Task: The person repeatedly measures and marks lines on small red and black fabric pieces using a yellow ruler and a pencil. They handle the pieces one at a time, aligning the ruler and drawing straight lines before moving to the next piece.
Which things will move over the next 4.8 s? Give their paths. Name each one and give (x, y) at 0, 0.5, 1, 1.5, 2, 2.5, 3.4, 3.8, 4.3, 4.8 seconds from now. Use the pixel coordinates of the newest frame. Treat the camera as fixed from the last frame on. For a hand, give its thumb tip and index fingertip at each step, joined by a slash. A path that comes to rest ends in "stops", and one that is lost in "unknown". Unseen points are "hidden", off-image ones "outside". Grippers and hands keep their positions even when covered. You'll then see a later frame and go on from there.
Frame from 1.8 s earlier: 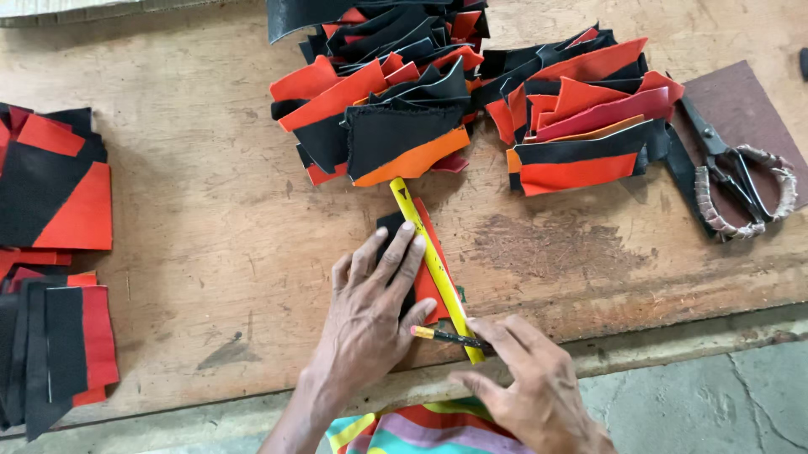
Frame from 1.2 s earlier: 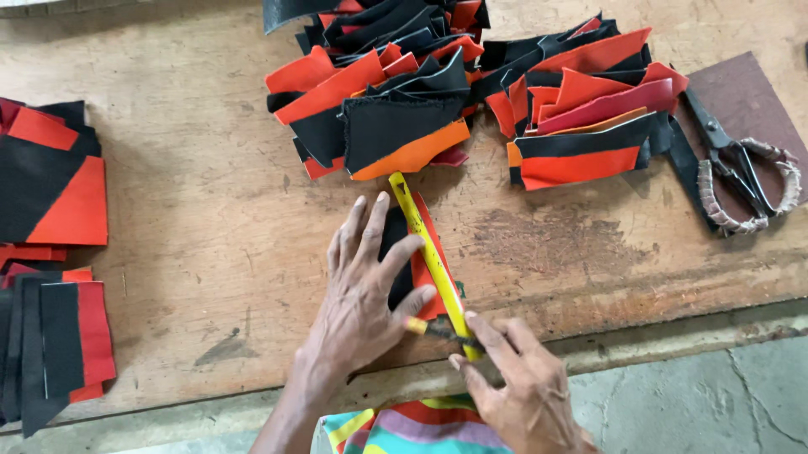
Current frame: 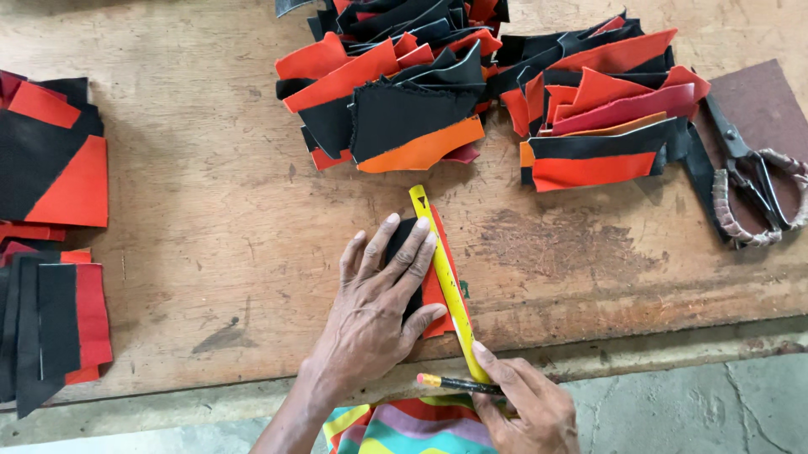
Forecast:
black pencil with eraser: (465, 386) (465, 378) (465, 379) (465, 378) (465, 380) (464, 380) (587, 342) (567, 337) (556, 335) (561, 324)
right hand: (479, 392)/(480, 341) (476, 383)/(482, 338) (476, 385)/(481, 339) (476, 385)/(482, 339) (475, 387)/(480, 342) (473, 388)/(478, 341) (515, 342)/(518, 331) (499, 338)/(504, 326) (488, 333)/(497, 323) (497, 328)/(505, 318)

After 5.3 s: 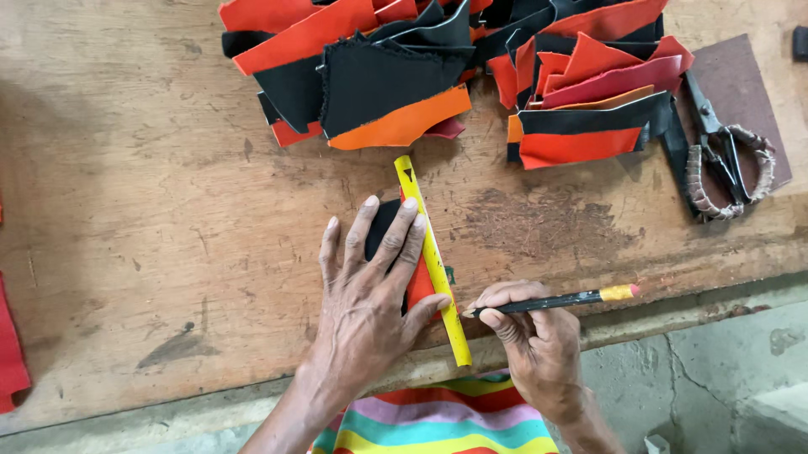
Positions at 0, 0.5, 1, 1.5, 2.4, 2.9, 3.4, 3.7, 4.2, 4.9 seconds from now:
yellow ruler: (433, 261) (436, 260) (435, 262) (434, 261) (474, 237) (480, 227) (506, 213) (521, 224) (524, 235) (458, 258)
black pencil with eraser: (552, 301) (547, 274) (548, 300) (492, 322) (493, 297) (516, 290) (572, 265) (599, 306) (561, 330) (418, 386)
red and black fabric piece: (408, 264) (409, 262) (409, 264) (407, 264) (404, 282) (409, 301) (404, 317) (413, 272) (411, 259) (406, 264)
left hand: (446, 304)/(418, 221) (449, 304)/(422, 220) (450, 304)/(419, 222) (449, 301)/(415, 215) (334, 268)/(301, 200) (428, 271)/(417, 256) (434, 266)/(423, 262) (449, 215)/(453, 216) (446, 210)/(447, 210) (460, 287)/(454, 224)
right hand: (484, 313)/(491, 301) (476, 281)/(479, 270) (480, 310)/(488, 298) (472, 335)/(480, 325) (512, 319)/(522, 297) (520, 310)/(535, 294) (562, 285)/(581, 280) (588, 300)/(605, 294) (571, 312)/(589, 310) (461, 373)/(466, 350)

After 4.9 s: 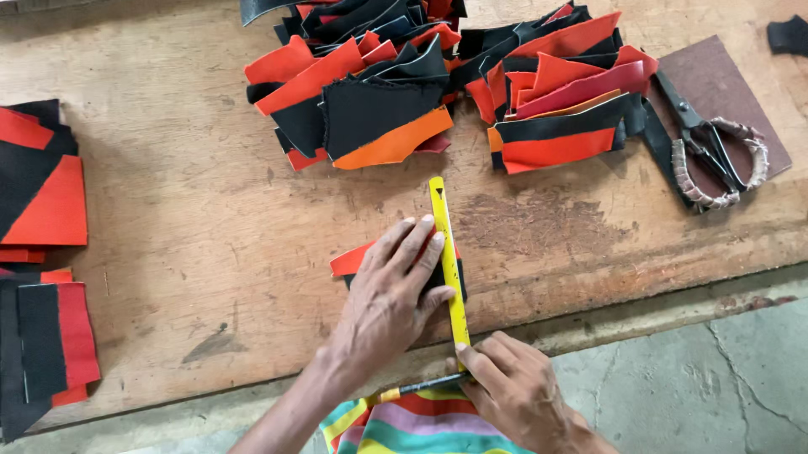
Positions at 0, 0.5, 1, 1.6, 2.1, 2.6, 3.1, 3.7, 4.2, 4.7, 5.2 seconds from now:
yellow ruler: (449, 265) (453, 269) (458, 276) (456, 277) (459, 274) (455, 273) (454, 267) (454, 269) (452, 269) (457, 269) (462, 234)
black pencil with eraser: (419, 386) (480, 340) (466, 355) (459, 360) (615, 323) (553, 288) (549, 284) (524, 197) (527, 191) (507, 280) (498, 288)
red and black fabric piece: (401, 270) (410, 268) (411, 268) (407, 267) (409, 267) (409, 267) (412, 268) (413, 269) (410, 268) (413, 261) (424, 256)
left hand: (450, 289)/(439, 233) (454, 295)/(446, 243) (459, 292)/(443, 237) (457, 294)/(446, 236) (458, 299)/(446, 232) (457, 297)/(443, 232) (457, 296)/(443, 232) (458, 297)/(443, 232) (457, 297)/(441, 231) (455, 296)/(444, 230) (428, 276)/(412, 228)
right hand: (463, 378)/(461, 351) (483, 372)/(489, 326) (473, 383)/(484, 335) (469, 385)/(481, 339) (539, 318)/(529, 317) (487, 298)/(492, 288) (482, 295)/(490, 285) (465, 225)/(474, 218) (463, 210)/(472, 202) (491, 307)/(501, 304) (530, 315)/(532, 295)

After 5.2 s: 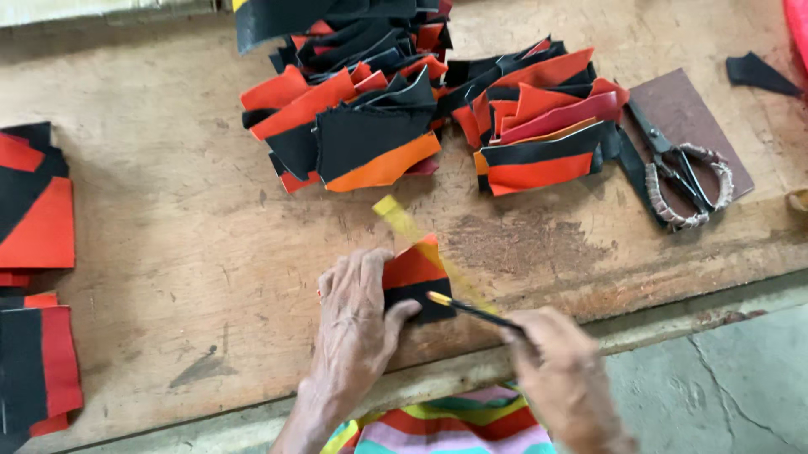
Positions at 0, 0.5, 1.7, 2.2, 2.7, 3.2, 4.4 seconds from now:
yellow ruler: (439, 261) (687, 164) (573, 165) (566, 163) (563, 156) (561, 155) (553, 165)
black pencil with eraser: (477, 313) (684, 247) (601, 241) (596, 236) (600, 231) (600, 232) (593, 229)
red and black fabric piece: (404, 284) (536, 149) (529, 156) stops
orange and black fabric piece: (375, 148) (375, 148) (381, 158) (400, 284) (403, 292) (403, 271) (402, 264)
left hand: (406, 305)/(389, 258) (523, 196)/(552, 128) (369, 134)/(357, 123) (398, 225)/(397, 207) (368, 296)/(349, 271) (359, 248)/(356, 236) (339, 231)/(336, 213)
right hand: (509, 338)/(510, 318) (644, 280)/(653, 264) (573, 265)/(577, 247) (567, 262)/(570, 245) (563, 256)/(566, 241) (560, 259)/(561, 247) (559, 255)/(559, 243)

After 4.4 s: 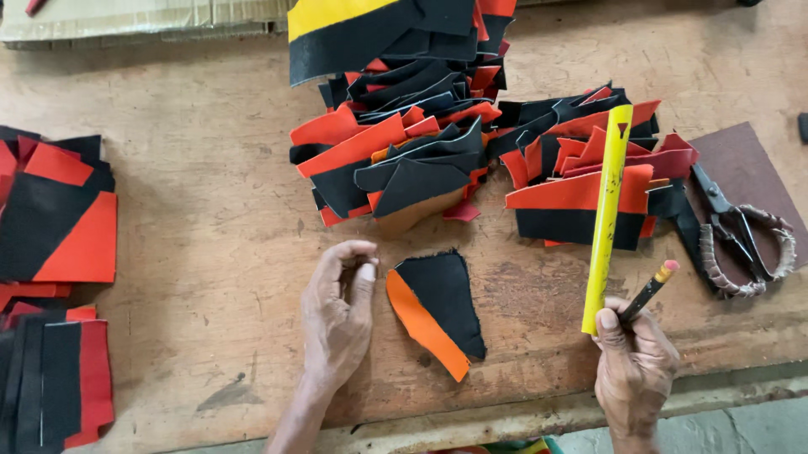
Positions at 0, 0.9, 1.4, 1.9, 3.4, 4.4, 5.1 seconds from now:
yellow ruler: (606, 219) (593, 218) (589, 216) (594, 217) (464, 336) (471, 339) (467, 330)
black pencil with eraser: (645, 294) (632, 293) (630, 291) (633, 291) (499, 395) (468, 437) (470, 431)
orange and black fabric piece: (437, 310) (458, 330) (467, 339) (467, 339) (440, 303) stops
left hand: (375, 268)/(374, 249) (423, 331)/(404, 305) (439, 351)/(421, 287) (435, 348)/(438, 321) (406, 328)/(435, 297) (412, 343)/(453, 303) (431, 365)/(452, 306)
right hand: (604, 317)/(604, 302) (594, 316)/(596, 303) (592, 315)/(591, 303) (594, 315)/(592, 303) (493, 417)/(499, 416) (476, 450)/(494, 386) (484, 439)/(496, 379)

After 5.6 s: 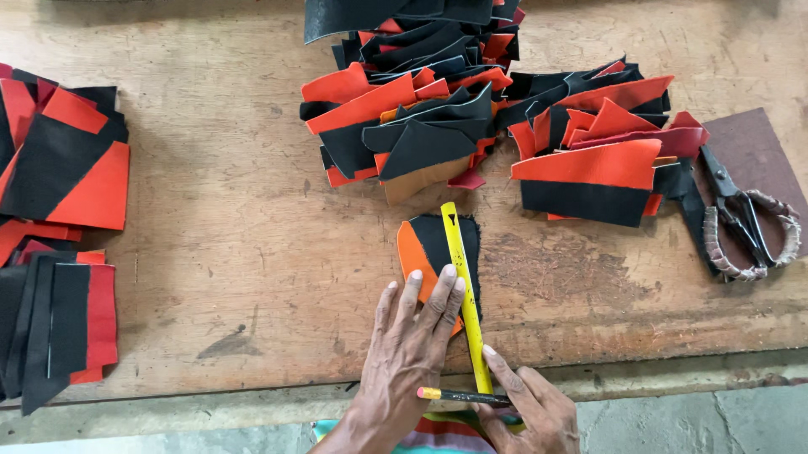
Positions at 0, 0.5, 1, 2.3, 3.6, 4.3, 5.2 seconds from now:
yellow ruler: (467, 298) (467, 298) (469, 300) (472, 301) (474, 299) (492, 292) (543, 274)
black pencil with eraser: (465, 397) (465, 396) (467, 399) (605, 271) (539, 262) (524, 333) (570, 337)
orange and black fabric piece: (438, 267) (440, 267) (443, 267) (441, 269) (441, 268) (442, 269) (472, 277)
left hand: (429, 349)/(459, 286) (432, 339)/(459, 282) (426, 339)/(463, 281) (468, 313)/(455, 249) (471, 311)/(456, 248) (422, 282)/(379, 234) (444, 282)/(428, 257)
right hand: (479, 405)/(492, 347) (483, 404)/(495, 347) (487, 405)/(495, 345) (539, 266)/(525, 258) (492, 269)/(491, 268) (541, 364)/(547, 355) (575, 357)/(584, 346)

